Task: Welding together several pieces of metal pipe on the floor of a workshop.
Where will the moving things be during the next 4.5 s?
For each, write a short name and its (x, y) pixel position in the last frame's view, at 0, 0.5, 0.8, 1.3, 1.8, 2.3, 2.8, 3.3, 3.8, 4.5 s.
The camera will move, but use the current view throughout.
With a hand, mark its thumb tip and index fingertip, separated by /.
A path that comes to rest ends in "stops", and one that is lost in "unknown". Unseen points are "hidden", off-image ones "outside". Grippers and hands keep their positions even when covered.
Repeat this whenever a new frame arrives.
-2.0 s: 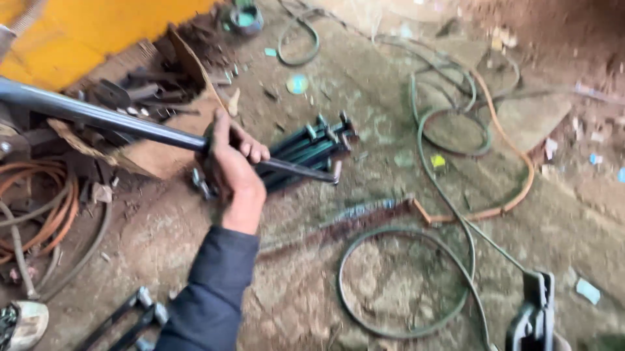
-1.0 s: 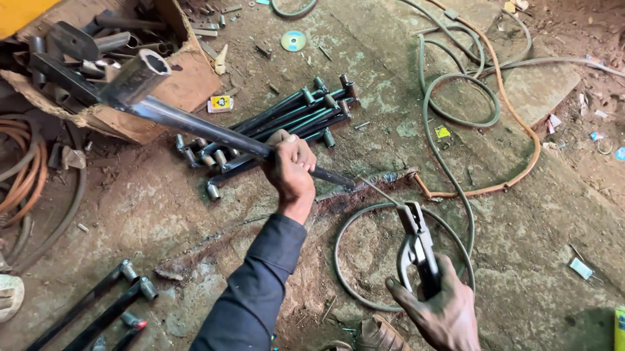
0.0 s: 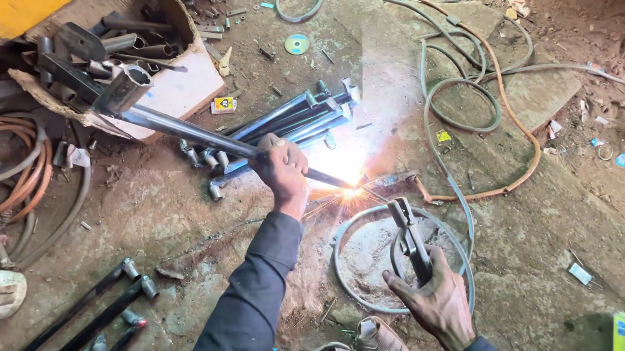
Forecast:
welding electrode holder with rod: (412, 244) (415, 242) (429, 237) (415, 240) stops
left hand: (281, 141)/(278, 159) (282, 141)/(278, 152) (280, 140)/(279, 155) (266, 129)/(267, 153) (270, 135)/(267, 152) (266, 135)/(267, 152) (269, 136)/(263, 153) (265, 134)/(267, 154) stops
right hand: (387, 275)/(418, 260) (389, 273)/(418, 258) (398, 270)/(429, 250) (393, 274)/(425, 248) (391, 271)/(422, 252) (396, 272)/(427, 244) (392, 270)/(422, 247) (397, 274)/(427, 239) (395, 276)/(422, 247) (394, 276)/(425, 246)

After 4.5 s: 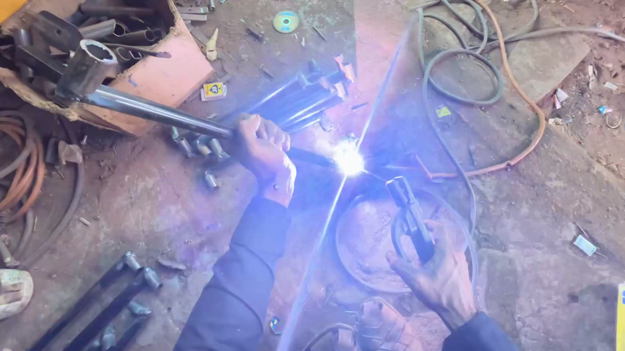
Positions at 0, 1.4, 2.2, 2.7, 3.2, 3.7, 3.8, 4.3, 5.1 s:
dark metal pipe with socket ends: (223, 131) (221, 132) (222, 131) (213, 134) (222, 188) (216, 145) (220, 144) (221, 149) (250, 131)
welding electrode holder with rod: (411, 220) (410, 224) (422, 223) (441, 226) (440, 228) (439, 224) (425, 221) (420, 214) (434, 204)
left hand: (253, 118)/(256, 137) (250, 117)/(252, 140) (251, 116)/(254, 135) (213, 105)/(233, 133) (205, 170)/(215, 182) (206, 119)/(221, 142) (215, 120)/(227, 143) (223, 126)/(235, 151) (279, 122)/(288, 137)
right hand: (391, 259)/(422, 227) (392, 261)/(420, 229) (399, 260)/(427, 228) (413, 262)/(445, 238) (414, 259)/(444, 238) (414, 259)/(444, 233) (405, 256)/(439, 225) (400, 255)/(435, 218) (418, 252)/(448, 199)

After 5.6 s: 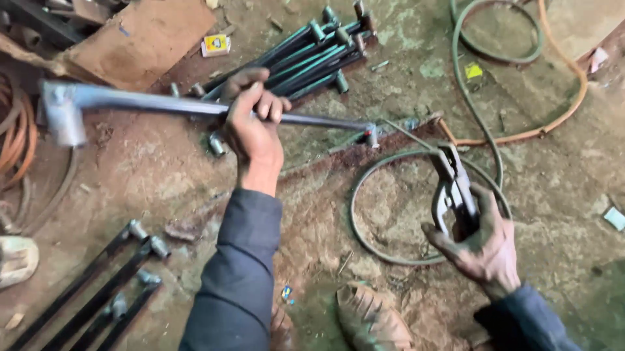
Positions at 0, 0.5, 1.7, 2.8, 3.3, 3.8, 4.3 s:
dark metal pipe with socket ends: (229, 110) (214, 107) (206, 99) (206, 105) (202, 105) (204, 112) (205, 112)
welding electrode holder with rod: (454, 192) (439, 196) (431, 193) (424, 189) (422, 184) stops
left hand: (259, 88)/(262, 76) (207, 71)/(231, 89) (213, 66)/(224, 94) (210, 74)/(220, 97) (206, 78)/(219, 94) (205, 84)/(219, 105) (207, 87)/(219, 104)
right hand: (426, 234)/(463, 189) (414, 232)/(451, 194) (410, 231)/(443, 193) (403, 226)/(429, 191) (406, 225)/(432, 187) stops

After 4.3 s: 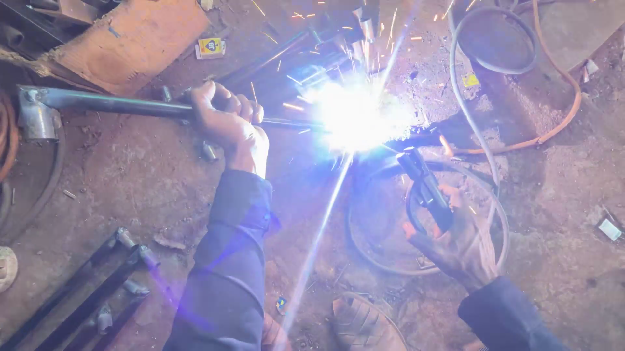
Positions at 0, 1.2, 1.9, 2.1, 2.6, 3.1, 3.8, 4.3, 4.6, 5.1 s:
dark metal pipe with socket ends: (205, 113) (211, 120) (211, 122) (211, 123) (219, 154) (281, 205) (294, 199) (308, 214) (307, 221) (306, 227)
welding electrode holder with rod: (427, 191) (432, 188) (431, 181) (429, 183) (451, 183) (467, 203) (469, 210) (467, 217) (460, 217) (449, 213)
left hand: (208, 87)/(220, 106) (207, 92)/(222, 109) (206, 94)/(222, 112) (208, 95)/(221, 113) (201, 132)/(217, 139) (252, 221)/(278, 230) (303, 205)/(289, 200) (327, 208)/(314, 211) (330, 209)/(323, 210) (330, 211)/(321, 203)
right hand: (407, 230)/(437, 193) (413, 228)/(444, 194) (416, 224)/(442, 186) (413, 224)/(442, 188) (426, 223)/(456, 191) (440, 239)/(473, 211) (442, 247)/(475, 218) (439, 252)/(471, 226) (433, 255)/(469, 224) (425, 254)/(463, 220)

